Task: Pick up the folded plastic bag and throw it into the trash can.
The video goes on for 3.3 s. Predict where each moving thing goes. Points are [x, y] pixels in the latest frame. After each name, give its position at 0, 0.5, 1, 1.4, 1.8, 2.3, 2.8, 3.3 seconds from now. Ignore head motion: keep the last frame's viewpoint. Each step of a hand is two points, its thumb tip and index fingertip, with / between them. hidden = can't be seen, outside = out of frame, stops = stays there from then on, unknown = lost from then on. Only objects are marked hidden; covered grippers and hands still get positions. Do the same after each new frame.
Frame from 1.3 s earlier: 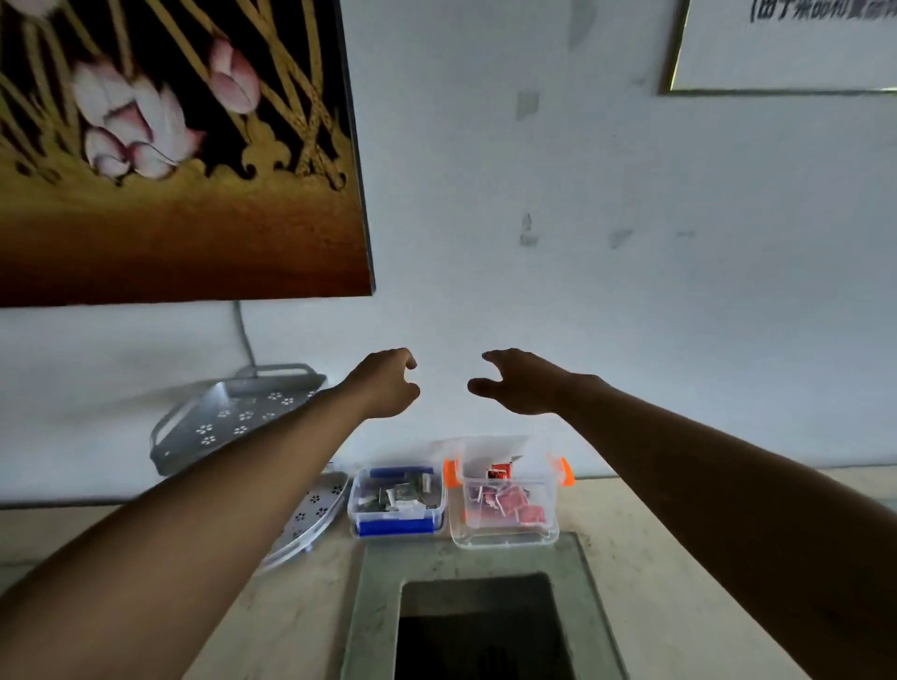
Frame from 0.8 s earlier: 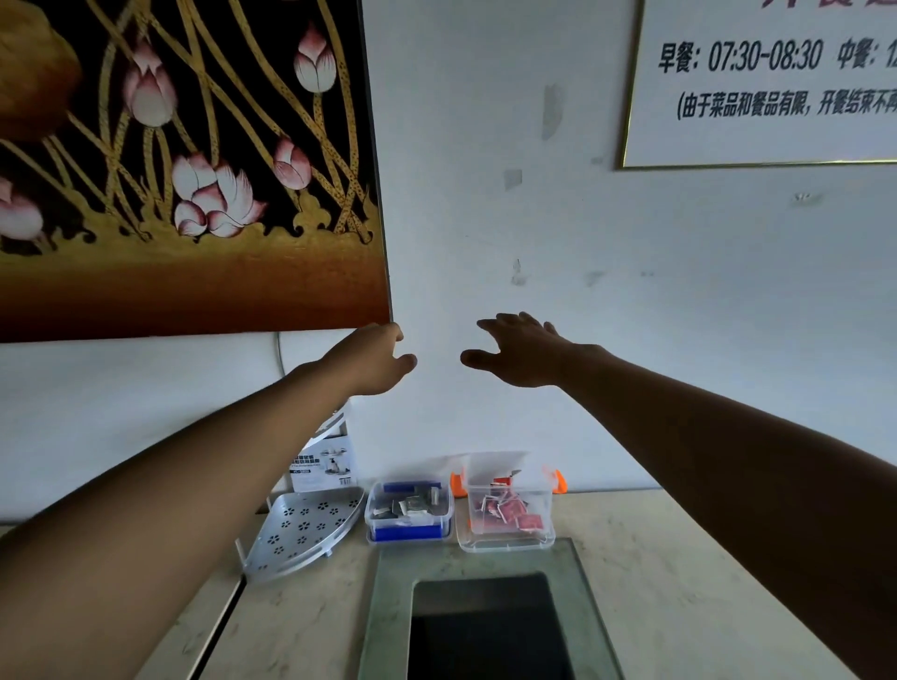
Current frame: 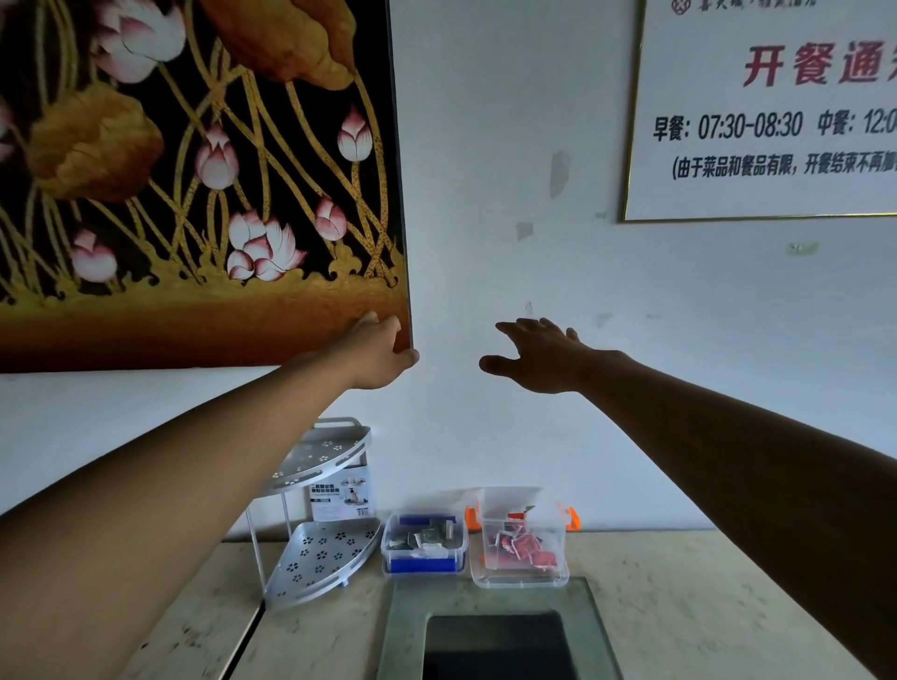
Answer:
left hand: [418, 350]/[395, 332] [502, 451]/[477, 426] outside outside outside outside unknown
right hand: [484, 359]/[502, 323] [541, 463]/[557, 424] outside outside outside outside unknown

